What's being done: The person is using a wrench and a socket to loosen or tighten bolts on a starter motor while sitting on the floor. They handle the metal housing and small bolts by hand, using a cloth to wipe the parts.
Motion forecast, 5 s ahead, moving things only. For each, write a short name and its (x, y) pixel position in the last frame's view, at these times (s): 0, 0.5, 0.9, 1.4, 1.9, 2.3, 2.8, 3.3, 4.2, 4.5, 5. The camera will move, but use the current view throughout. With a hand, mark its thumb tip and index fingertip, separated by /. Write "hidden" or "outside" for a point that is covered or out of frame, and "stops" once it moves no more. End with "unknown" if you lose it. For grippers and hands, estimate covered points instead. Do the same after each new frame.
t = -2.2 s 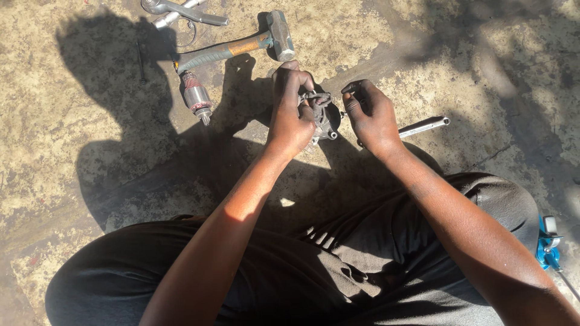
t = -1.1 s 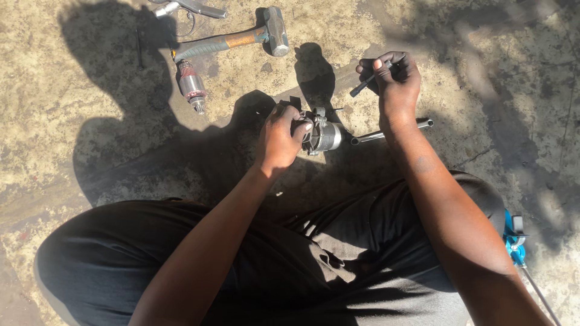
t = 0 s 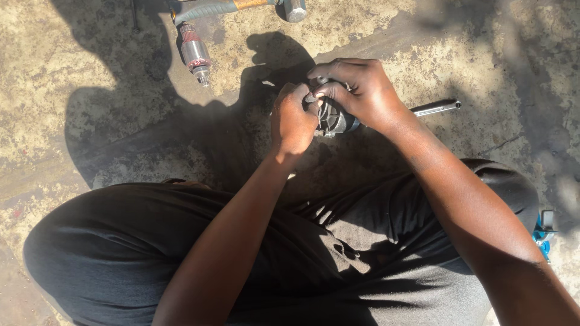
metal starter motor housing: (332, 118) (333, 115) (332, 115) (328, 111) (322, 100) (321, 96) (314, 93) (306, 93) (300, 86) (300, 88) (306, 89)
long socket bit with black shaft: (322, 82) (315, 86) (317, 88) (314, 92) (339, 59) (341, 63) (375, 72) (368, 69) (335, 69) (327, 78) (329, 75)
left hand: (318, 101)/(311, 97) (316, 99)/(312, 89) (313, 99)/(307, 89) (318, 99)/(315, 96) (322, 86)/(305, 80) (323, 81)/(316, 65) (305, 76)/(313, 54) (276, 64)/(266, 53) (288, 68)/(274, 59) (276, 54)/(268, 53) (294, 66)/(299, 37)
right hand: (318, 91)/(314, 74) (320, 92)/(316, 80) (328, 98)/(321, 84) (327, 98)/(326, 80) (341, 76)/(341, 66) (347, 79)/(343, 75) (356, 82)/(362, 72) (350, 74)/(357, 74) (326, 79)/(325, 75) (322, 88)/(330, 80) (324, 91)/(335, 81)

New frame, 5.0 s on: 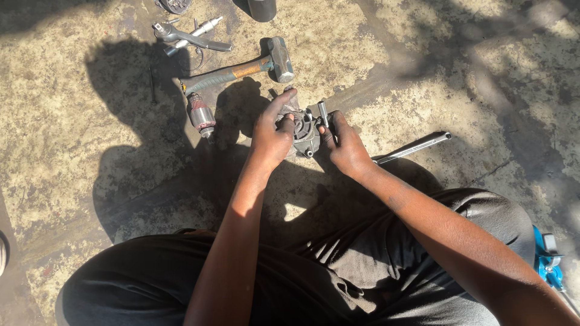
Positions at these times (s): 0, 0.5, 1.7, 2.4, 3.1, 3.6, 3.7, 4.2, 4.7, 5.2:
long socket bit with black shaft: (324, 117) (340, 107) (322, 111) (315, 104) (305, 110) (318, 103) (317, 103) (312, 102) (304, 105) (309, 103)
silver ring wrench: (411, 149) (411, 149) (411, 149) (411, 149) (411, 149) (411, 149) (411, 149) (411, 149) (410, 151) (397, 144)
left hand: (289, 114)/(291, 90) (299, 120)/(296, 111) (288, 120)/(291, 107) (315, 117)/(307, 102) (319, 116)/(313, 93) (299, 112)/(304, 76) (297, 116)/(308, 84) (311, 110)/(310, 105) (305, 114)/(309, 110) (310, 113)/(310, 109)
right hand: (320, 131)/(329, 120) (331, 119)/(332, 119) (317, 125)/(322, 111) (316, 119)/(319, 108) (314, 119)/(314, 106) (314, 119)/(317, 109) (313, 119)/(316, 110) (312, 119)/(314, 105) (404, 159)/(393, 142) (380, 137)/(372, 123)

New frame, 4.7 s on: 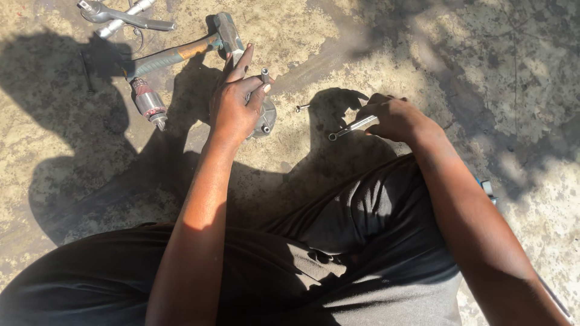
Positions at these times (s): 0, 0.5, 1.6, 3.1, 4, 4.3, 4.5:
metal starter motor housing: (264, 115) (267, 115) (271, 114) (273, 110) (267, 114) (263, 100) (266, 100)
long socket bit with black shaft: (265, 80) (270, 77) (279, 82) (291, 101) (271, 91) (279, 66) (271, 70)
silver ring wrench: (370, 120) (357, 111) (332, 59) (342, 31) (329, 100) (341, 82) (329, 85)
left hand: (267, 88)/(271, 85) (271, 87)/(271, 84) (278, 87)/(277, 88) (290, 111)/(292, 101) (271, 98)/(266, 91) (252, 79)/(253, 56) (254, 83)/(250, 51)
right hand: (366, 131)/(356, 115) (343, 110)/(334, 96) (309, 74)/(305, 65) (324, 78)/(323, 73) (275, 82)/(285, 76) (282, 55)/(296, 54) (274, 59)/(282, 57)

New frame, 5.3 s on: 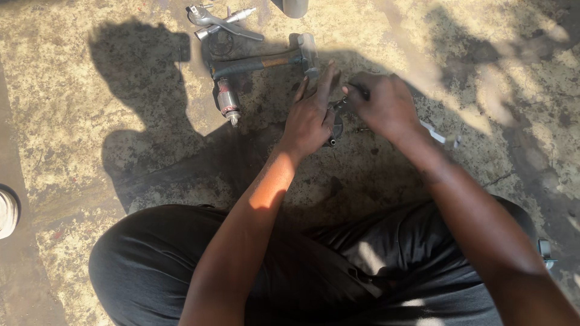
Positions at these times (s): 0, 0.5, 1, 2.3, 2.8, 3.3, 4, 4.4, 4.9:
metal starter motor housing: (333, 127) (337, 128) (336, 137) (342, 130) (346, 133) (340, 129) (345, 129) (347, 131) (360, 124)
long socket bit with black shaft: (342, 102) (343, 109) hidden (369, 106) (368, 108) (364, 98) (367, 96) (371, 101) (387, 99)
silver ring wrench: (403, 116) (386, 49) (395, 53) (385, 147) (380, 152) (380, 148) (390, 154) (390, 147) (423, 147)
left hand: (328, 110)/(327, 58) (336, 110)/(337, 95) (349, 118)/(353, 116) (358, 107)/(358, 103) (351, 108)/(359, 106) (345, 100)/(353, 96) (357, 97)/(360, 96) (360, 103)/(366, 95) (359, 118)/(368, 94)
right hand: (348, 92)/(350, 94) (355, 107)/(351, 94) (374, 114)/(367, 105) (391, 91)/(377, 96) (392, 79)/(379, 95) (390, 92)/(377, 108) (389, 89)/(383, 123) (388, 87)/(379, 120) (408, 83)/(417, 111)

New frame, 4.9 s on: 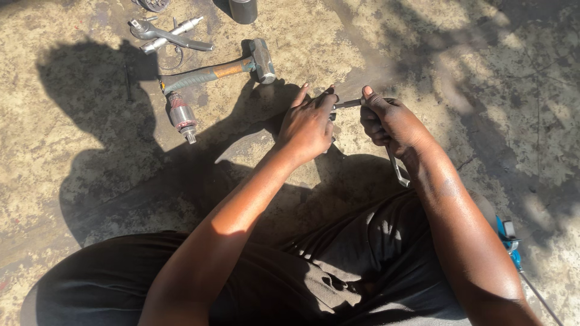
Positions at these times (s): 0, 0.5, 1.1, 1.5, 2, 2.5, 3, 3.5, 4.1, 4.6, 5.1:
metal starter motor housing: (326, 129) (293, 129) (294, 129) (304, 131) (308, 132) (304, 128) (303, 121) (292, 124) (297, 122) (298, 120) (298, 113)
long socket bit with black shaft: (349, 103) (314, 141) (321, 117) (314, 111) (313, 101) (310, 99) (317, 101) (308, 116) (310, 117) (310, 110) (312, 100)
silver ring wrench: (389, 149) (388, 132) (370, 130) (344, 92) (329, 104) (337, 96) (340, 93) (349, 102) (355, 110) (340, 117) (340, 117)
left hand: (325, 123)/(331, 97) (281, 116)/(291, 95) (287, 123)/(293, 98) (293, 116)/(306, 95) (301, 116)/(309, 88) (301, 114)/(305, 75) (297, 117)/(282, 96) (280, 126)/(270, 92) (289, 114)/(283, 104) (289, 115)/(282, 101) (290, 112)/(278, 97)
right hand: (368, 85)/(379, 113) (336, 128)/(346, 116) (339, 129)/(336, 119) (321, 108)/(327, 102) (325, 103)/(320, 92) (328, 95)/(321, 83) (330, 94)/(322, 86) (331, 119)/(312, 103) (322, 114)/(317, 104) (311, 110)/(318, 102) (309, 111)/(314, 86)

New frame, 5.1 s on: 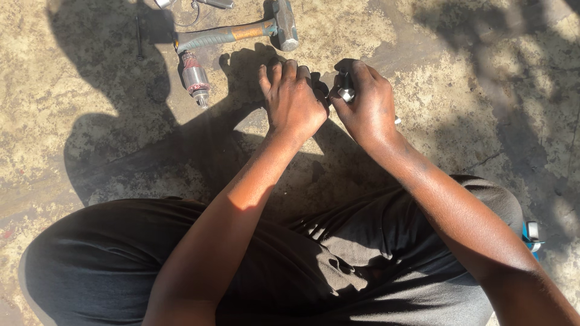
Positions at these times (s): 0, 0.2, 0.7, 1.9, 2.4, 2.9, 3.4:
long socket bit with black shaft: (341, 83) (340, 82) (336, 80) (337, 89) (338, 92) (337, 96) (337, 89)
silver ring wrench: (367, 105) (371, 106) (381, 70) (391, 98) (386, 93) (362, 99) (368, 89)
left hand: (312, 96)/(301, 78) (313, 96)/(301, 80) (319, 76)/(304, 66) (316, 92)/(305, 79) (319, 89)/(307, 84) (319, 90)/(306, 81) (318, 88)/(309, 86)
right hand: (334, 96)/(344, 69) (334, 87)/(344, 77) (361, 82)/(346, 68) (351, 93)/(344, 76) (354, 99)/(338, 78) (348, 91)/(331, 65) (335, 84)/(351, 76)

